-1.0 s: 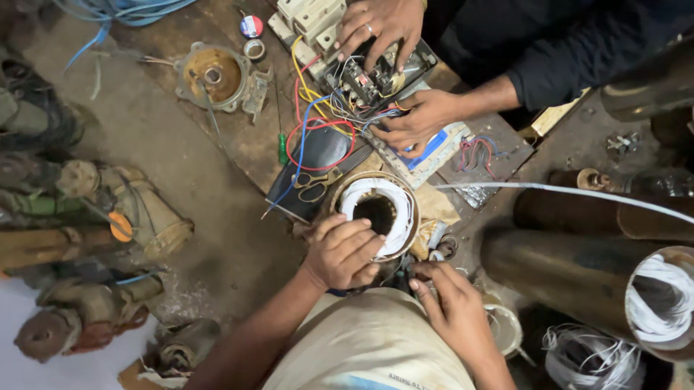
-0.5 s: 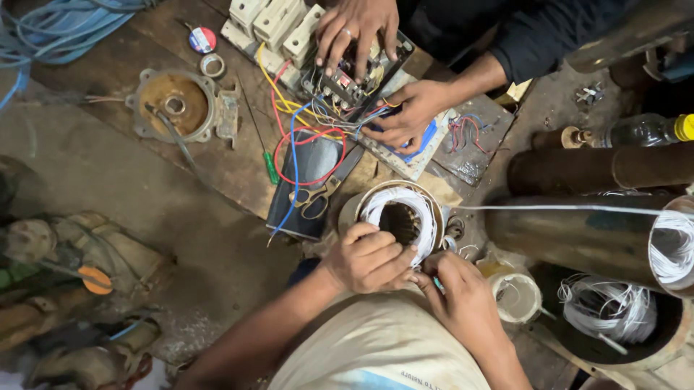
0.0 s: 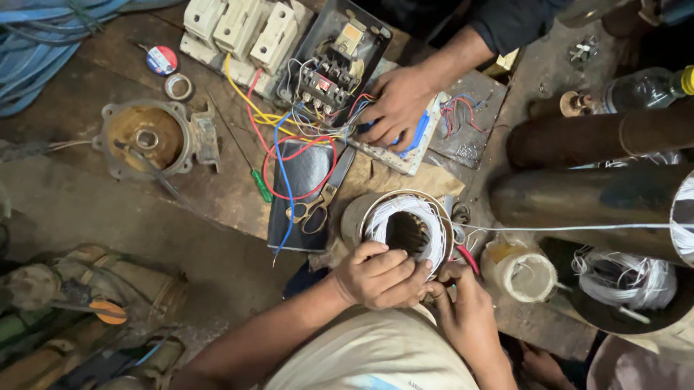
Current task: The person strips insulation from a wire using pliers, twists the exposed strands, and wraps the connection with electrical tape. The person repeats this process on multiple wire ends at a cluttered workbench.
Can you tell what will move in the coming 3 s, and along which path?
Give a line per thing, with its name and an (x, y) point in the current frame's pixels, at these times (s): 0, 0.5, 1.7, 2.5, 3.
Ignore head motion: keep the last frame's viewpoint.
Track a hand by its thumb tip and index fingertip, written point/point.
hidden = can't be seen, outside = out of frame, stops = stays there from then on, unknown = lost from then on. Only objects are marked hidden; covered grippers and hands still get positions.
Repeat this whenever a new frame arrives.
long white wire: (569, 226) (569, 226) (569, 226) (454, 305) (461, 355)
left hand: (425, 285)/(427, 262) (416, 289)/(422, 263) (404, 297)/(409, 283) (401, 302)/(412, 283) (396, 320)/(409, 306)
right hand: (431, 285)/(446, 273) (429, 281)/(444, 274) (399, 280)/(393, 254) (464, 327)/(472, 328) (466, 381)/(477, 366)

